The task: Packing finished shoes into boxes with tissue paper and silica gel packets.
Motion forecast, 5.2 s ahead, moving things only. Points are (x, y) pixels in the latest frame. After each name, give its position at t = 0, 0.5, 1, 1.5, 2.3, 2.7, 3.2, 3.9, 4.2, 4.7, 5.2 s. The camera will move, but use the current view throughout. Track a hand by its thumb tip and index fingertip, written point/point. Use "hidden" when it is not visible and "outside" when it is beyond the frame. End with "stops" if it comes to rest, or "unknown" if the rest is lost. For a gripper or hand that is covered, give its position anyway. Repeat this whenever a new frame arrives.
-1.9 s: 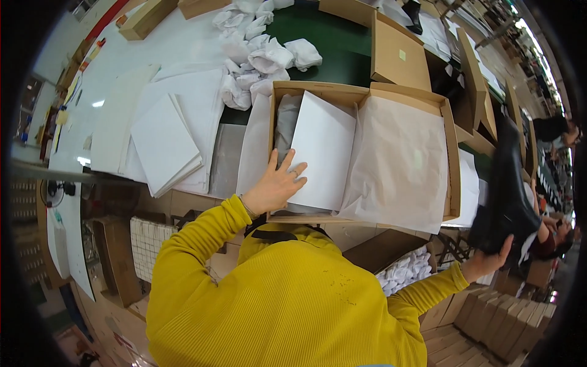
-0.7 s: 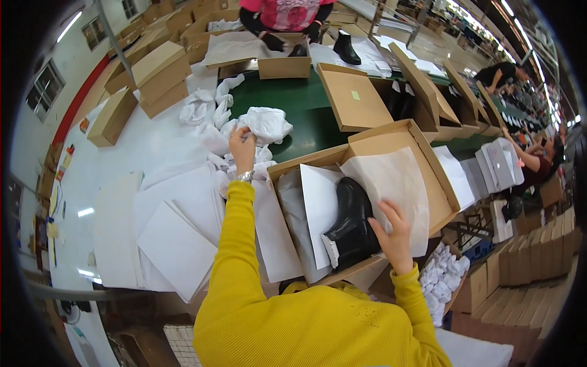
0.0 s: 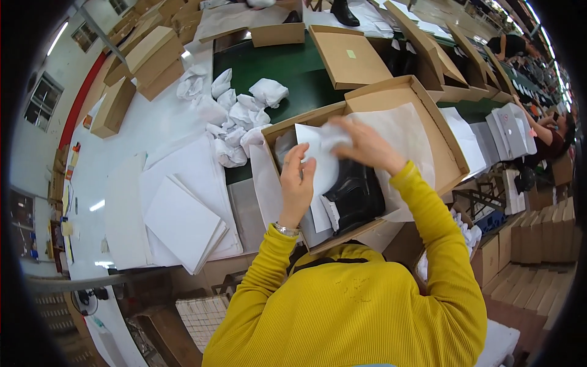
crumpled white paper wad: (328, 139) (345, 119) (337, 132) (344, 125) stops
crumpled white paper wad: (229, 153) (229, 153) (227, 154) (281, 180) (326, 228) (315, 225) (313, 231) (308, 224) (323, 236) stops
left hand: (317, 167)/(312, 150) (322, 207)/(321, 191) (214, 155)/(201, 146) (269, 184)/(275, 179) (311, 214)/(335, 190) (317, 209)/(338, 182) (306, 199)/(327, 184) (308, 187)/(323, 181) (313, 201)/(329, 179) (322, 199)/(332, 166) (298, 151)/(281, 133)
right hand: (339, 154)/(331, 121) (332, 130)/(329, 127) (327, 140)/(323, 125) (274, 173)/(265, 157) (337, 234)/(324, 215) (334, 229)/(316, 221) (329, 237)/(310, 230) (309, 231)/(314, 230) (356, 240)/(360, 239) (381, 225)/(380, 223) (302, 209)/(295, 183)

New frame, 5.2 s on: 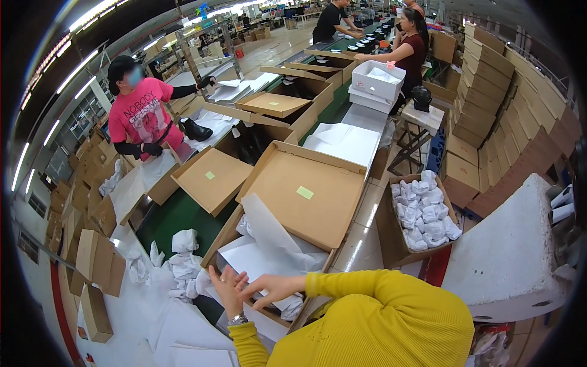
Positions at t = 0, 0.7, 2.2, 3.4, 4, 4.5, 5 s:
brown cardboard shoebox: (284, 231) (286, 224) (279, 254) (150, 335) (113, 330) stops
brown cardboard shoebox: (236, 163) (236, 163) (236, 163) (236, 163) (236, 163) (236, 163) (214, 168)
left hand: (229, 271)/(212, 267) (279, 244)/(251, 218) (249, 287)/(248, 283) outside (131, 295)/(130, 291) (259, 181)/(257, 192) (226, 188)/(219, 190)
right hand: (255, 307)/(240, 295) (338, 209)/(340, 201) (313, 244)/(308, 237) (204, 246)/(196, 224) (255, 227)/(254, 215) (287, 208)/(285, 200) (325, 186)/(323, 181)

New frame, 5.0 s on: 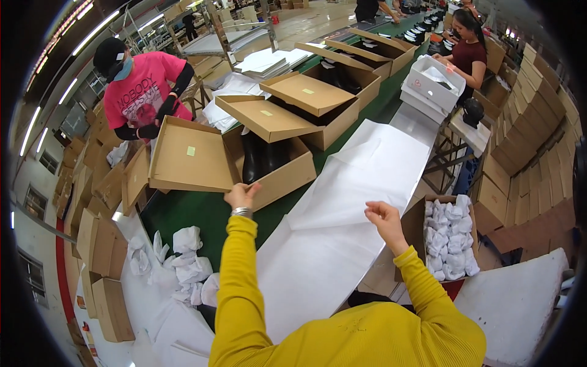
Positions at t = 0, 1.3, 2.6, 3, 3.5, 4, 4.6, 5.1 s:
brown cardboard shoebox: (234, 163) (327, 196) (338, 252) stops
left hand: (246, 186)/(238, 185) (207, 290)/(203, 282) (292, 330)/(282, 328) (282, 327)/(280, 330) (290, 326)/(286, 328) (287, 325)/(284, 327) (288, 318)/(280, 317) (295, 313)/(291, 312)
right hand: (368, 213)/(366, 206) (387, 215)/(387, 213) (243, 335)/(238, 328) (278, 300)/(279, 297) (283, 299)/(282, 297) (288, 301)/(287, 297) (293, 297)/(293, 291) (260, 307)/(270, 301)

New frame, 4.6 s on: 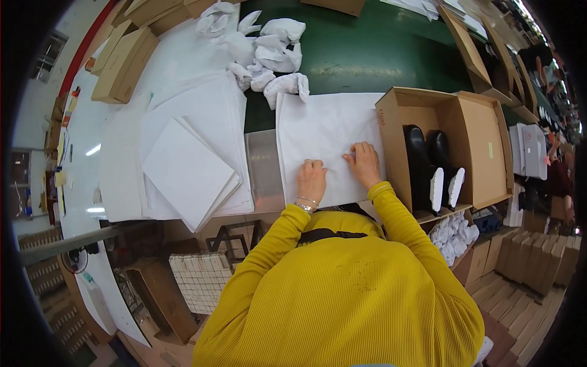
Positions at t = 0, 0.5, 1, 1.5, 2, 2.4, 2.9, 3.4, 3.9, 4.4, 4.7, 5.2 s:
translucent tissue paper sheet: (330, 142) (330, 142) (330, 142) (330, 142) (321, 148) (321, 149) (341, 142) (357, 137) (362, 142) (357, 147) (353, 150) (364, 153)
left hand: (325, 171)/(319, 164) (332, 172)/(330, 168) (340, 171)/(339, 160) (344, 171)/(342, 159) (341, 175)/(339, 165) (310, 168)/(300, 158) (317, 160)/(321, 160) (325, 158)/(332, 158) (324, 153)/(331, 154) (317, 153)/(324, 153) (317, 155)/(323, 155) (333, 168)/(330, 152)
right hand: (347, 156)/(353, 151) (317, 138)/(327, 141) (285, 144)/(300, 141) (293, 139)/(302, 137) (291, 142)/(298, 140) (313, 135)/(312, 140) (331, 138)/(323, 140) (340, 188)/(341, 186) (348, 201)/(348, 200) (353, 208)/(353, 208) (347, 214)/(352, 210) (360, 208)/(361, 209)

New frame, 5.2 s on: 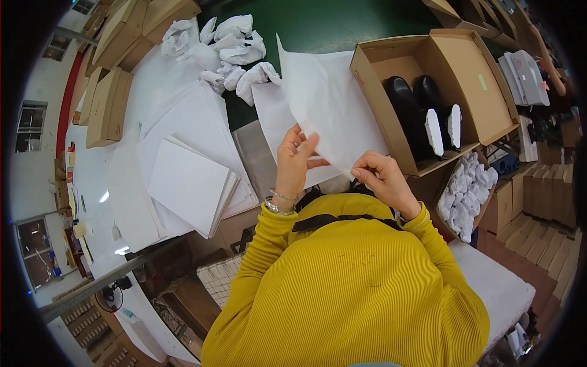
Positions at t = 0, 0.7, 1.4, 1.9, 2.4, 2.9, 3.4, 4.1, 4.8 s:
brown cardboard shoebox: (435, 96) (435, 96) (435, 96) (435, 96) (442, 89) (437, 89) (430, 74) (413, 77) (391, 110)
black ankle boot: (411, 117) (411, 117) (411, 117) (411, 117) (411, 117) (411, 117) (411, 117) (379, 119) (480, 68)
black ankle boot: (436, 109) (436, 109) (436, 109) (436, 109) (436, 109) (436, 109) (436, 109) (403, 101) (504, 96)
translucent tissue paper sheet: (328, 108) (329, 111) (341, 99) (451, 86) (399, 103) (400, 99) (195, 68) (261, 97) (226, 102)
left hand: (316, 137)/(312, 124) (331, 160)/(319, 137) (268, 169)/(254, 150) (246, 129)/(266, 139) (344, 97)/(311, 60) (316, 71)/(307, 37) (52, 296)/(48, 300) (340, 131)/(304, 110) (293, 144)/(262, 115)
right hand: (356, 171)/(359, 171) (350, 166)/(352, 171) (394, 132)/(392, 135) (435, 135)/(429, 137) (445, 150)/(451, 156) (451, 145)/(453, 143) (443, 138)/(450, 128) (392, 136)/(404, 121) (512, 81)/(506, 80)

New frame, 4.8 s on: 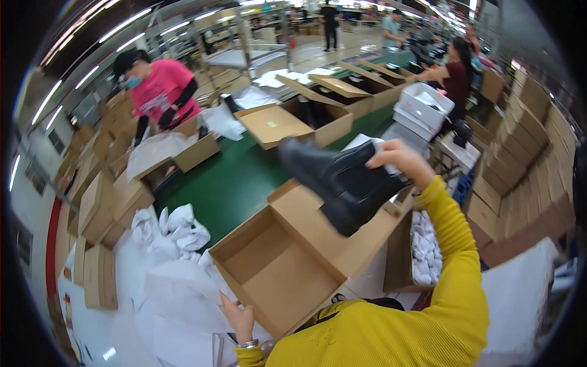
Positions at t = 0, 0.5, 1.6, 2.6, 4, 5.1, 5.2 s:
brown cardboard shoebox: (303, 252) (280, 249) (281, 275) stops
black ankle boot: (338, 183) (362, 167) (369, 177) (369, 177) (342, 178) (261, 265) (256, 264)
black ankle boot: (376, 179) (377, 155) (382, 169) stops
translucent tissue paper sheet: (183, 294) (183, 294) (140, 133) (260, 284) (249, 295) (228, 317) (226, 317)
left hand: (248, 304)/(219, 289) (250, 322)/(214, 313) unknown
right hand: (371, 164)/(370, 164) (374, 160)/(378, 149) (268, 115)/(268, 112) (341, 191)/(322, 193) (399, 139)/(377, 125) (255, 260)/(255, 241) (250, 256)/(249, 247)

